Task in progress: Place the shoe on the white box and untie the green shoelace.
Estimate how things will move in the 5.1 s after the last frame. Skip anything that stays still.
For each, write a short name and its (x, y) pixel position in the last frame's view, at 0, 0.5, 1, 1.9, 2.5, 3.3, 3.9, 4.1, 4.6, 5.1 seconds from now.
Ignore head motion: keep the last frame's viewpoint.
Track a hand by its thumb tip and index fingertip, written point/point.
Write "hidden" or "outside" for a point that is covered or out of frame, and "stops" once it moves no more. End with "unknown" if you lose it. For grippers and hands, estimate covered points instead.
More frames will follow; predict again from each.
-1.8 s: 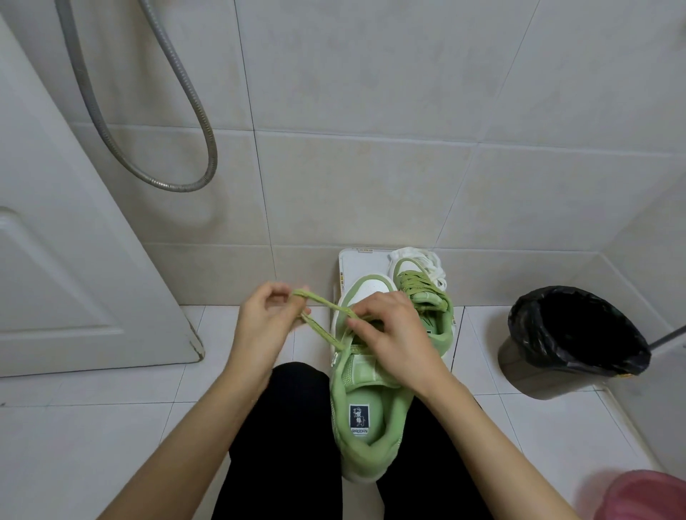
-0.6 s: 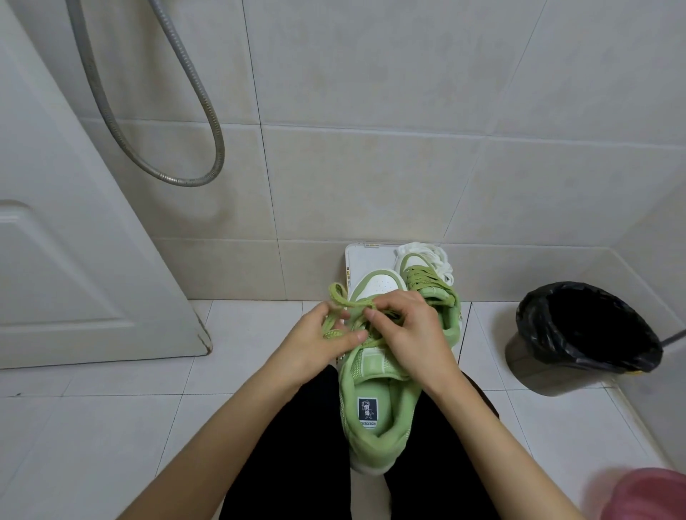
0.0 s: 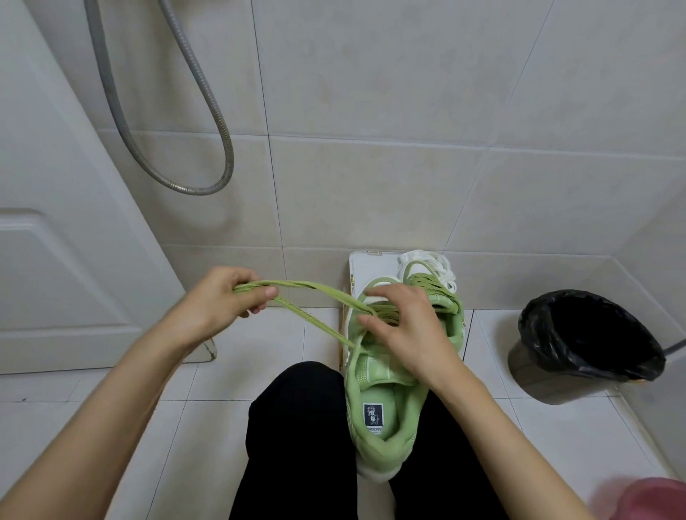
green shoelace: (322, 300) (358, 310) (357, 316) (392, 330) (392, 325) (393, 331) (388, 330) (388, 331) (391, 333) (402, 333)
left hand: (276, 288)/(264, 305) (323, 312)/(304, 306) (355, 321)/(349, 343) (406, 356)/(402, 328) (374, 300)/(368, 304) (410, 361)/(390, 314) (407, 363)/(376, 316) (402, 364)/(374, 316) (396, 363)/(371, 318) (400, 366)/(376, 318)
right hand: (355, 314)/(357, 298) (338, 311)/(354, 318) (360, 313)/(353, 291) (405, 340)/(414, 353) (440, 347)/(424, 334) (411, 339)/(413, 346) (406, 332)/(412, 335) (409, 337)/(418, 348) (417, 330)/(414, 341) (430, 317)/(441, 341)

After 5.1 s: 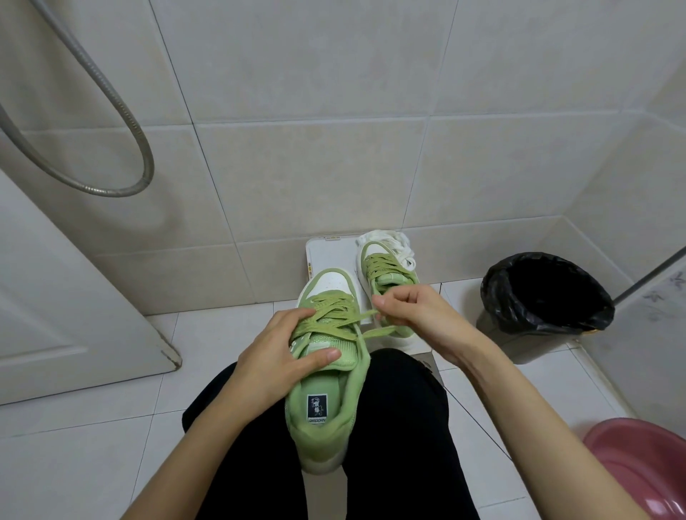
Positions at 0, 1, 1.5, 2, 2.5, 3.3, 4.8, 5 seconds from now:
green shoelace: (343, 318) (342, 319) (354, 319) (341, 317) (358, 312) (333, 321) (331, 331) (329, 331)
left hand: (340, 353)/(320, 306) (341, 350)/(313, 308) (343, 350)/(316, 309) (339, 350)/(314, 307) (340, 353)/(318, 306) (298, 316)/(294, 323) (312, 317)/(298, 318) (307, 320)/(306, 312)
right hand: (370, 298)/(383, 321) (354, 329)/(370, 325) (401, 325)/(395, 316) (351, 324)/(337, 327) (397, 303)/(398, 301) (338, 315)/(343, 321) (357, 316)/(365, 318) (349, 318)/(357, 317)

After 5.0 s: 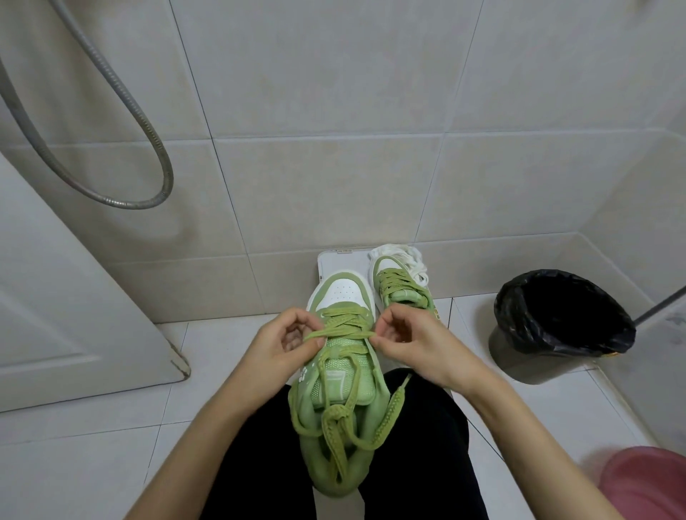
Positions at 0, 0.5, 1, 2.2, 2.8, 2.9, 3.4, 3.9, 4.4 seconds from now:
green shoelace: (344, 352) (351, 354) (347, 351) (351, 341) (344, 336) (344, 337) (342, 340) (345, 335) (345, 333)
left hand: (322, 340)/(322, 332) (339, 336)/(336, 334) (325, 342)/(322, 342) (312, 313)/(318, 320) (293, 311)/(293, 328) (298, 319)/(296, 332) (312, 334)/(311, 349) (294, 330)/(274, 343) (306, 302)/(302, 327)
right hand: (366, 339)/(374, 338) (379, 338)/(388, 344) (368, 329)/(376, 338) (393, 328)/(384, 295) (395, 326)/(387, 323) (373, 330)/(364, 315) (367, 336)/(389, 366) (401, 338)/(424, 353) (403, 300)/(394, 317)

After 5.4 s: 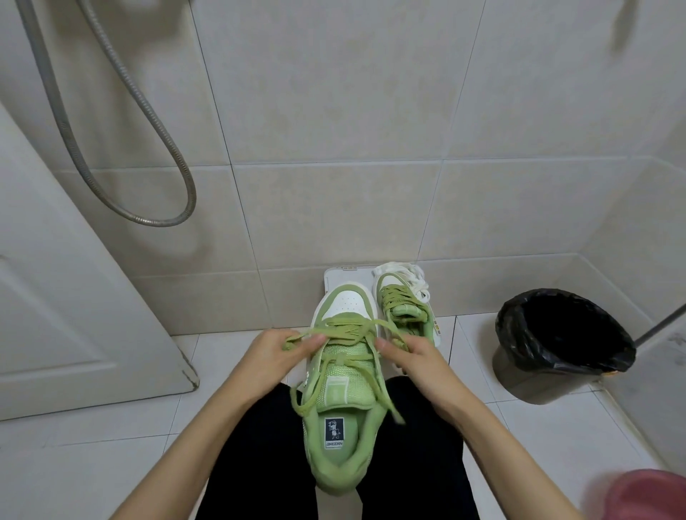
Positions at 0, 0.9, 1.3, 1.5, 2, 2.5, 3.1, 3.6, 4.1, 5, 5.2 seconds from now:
green shoelace: (345, 341) (346, 333) (341, 333) (340, 336) (344, 338) (346, 337) (362, 329) (353, 338) (349, 397) (354, 391) (359, 398)
left hand: (326, 336)/(319, 356) (311, 315)/(300, 337) (308, 323)/(283, 343) (303, 341)/(268, 351) (316, 342)/(307, 359) (281, 357)/(275, 370) (378, 341)/(363, 315) (330, 321)/(330, 322) (310, 312)/(312, 312) (341, 337)/(337, 332) (349, 342)/(345, 338)
right hand: (371, 339)/(362, 357) (404, 306)/(390, 317) (374, 300)/(383, 328) (378, 311)/(392, 335) (381, 347)/(391, 364) (386, 345)/(386, 357) (380, 325)/(392, 346) (375, 354)/(390, 332) (372, 317)/(370, 332) (370, 329)/(375, 333) (369, 326)/(380, 333)

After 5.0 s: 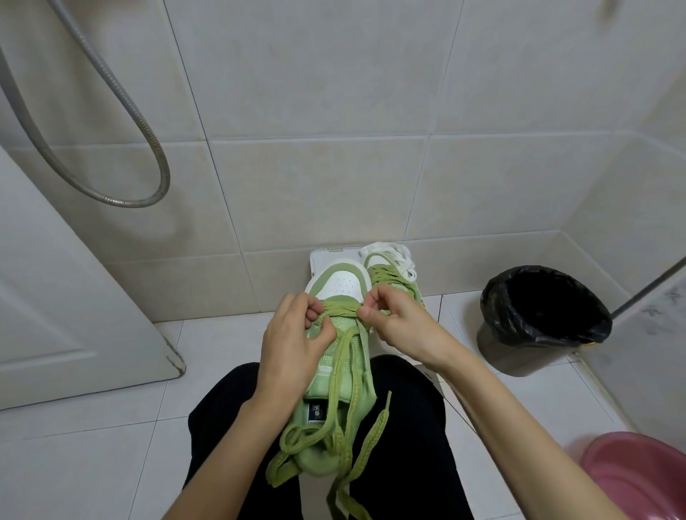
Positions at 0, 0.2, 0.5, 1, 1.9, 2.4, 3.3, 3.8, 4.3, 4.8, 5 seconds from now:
green shoelace: (341, 370) (346, 377) (340, 378) (344, 374) (348, 368) (345, 357) (344, 358) (349, 360) (343, 360) (342, 339) (351, 327)
left hand: (327, 317)/(323, 312) (336, 322)/(331, 318) (328, 315)/(326, 322) (331, 316)/(330, 318) (354, 350)/(357, 344) (344, 325)/(331, 345) (335, 316)/(323, 346) (379, 343)/(359, 327) (342, 336)/(342, 362) (337, 332)/(315, 291) (325, 330)/(313, 301)
right hand: (357, 308)/(362, 312) (356, 305)/(367, 312) (333, 308)/(362, 323) (356, 326)/(384, 348) (360, 355)/(352, 348) (369, 328)/(367, 309) (365, 317)/(359, 321) (368, 329)/(372, 343) (362, 327)/(358, 325) (379, 314)/(375, 327) (451, 304)/(453, 317)

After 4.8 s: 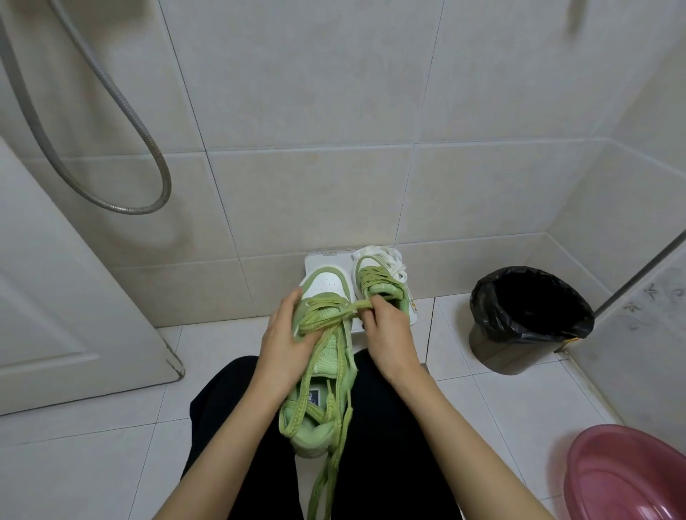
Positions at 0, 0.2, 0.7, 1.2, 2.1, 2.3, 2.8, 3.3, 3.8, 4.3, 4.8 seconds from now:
green shoelace: (331, 330) (340, 320) (342, 325) (344, 330) (355, 329) (351, 326) (362, 330) (338, 326) (323, 315) stops
left hand: (327, 324)/(306, 287) (316, 323)/(305, 297) (321, 326)/(321, 302) (321, 325)/(323, 304) (346, 316)/(317, 286) (348, 317)/(319, 284) (358, 328)/(324, 286) (333, 312)/(318, 290) (317, 315)/(310, 313) (305, 301)/(301, 309) (312, 310)/(305, 315)
right hand: (367, 308)/(362, 320) (433, 298)/(435, 310) (352, 323)/(357, 298) (376, 338)/(351, 331) (446, 308)/(437, 308) (371, 308)/(363, 297) (409, 305)/(418, 328) (365, 303)/(358, 297) (327, 303)/(325, 295) (300, 326)/(310, 297) (328, 313)/(333, 295)

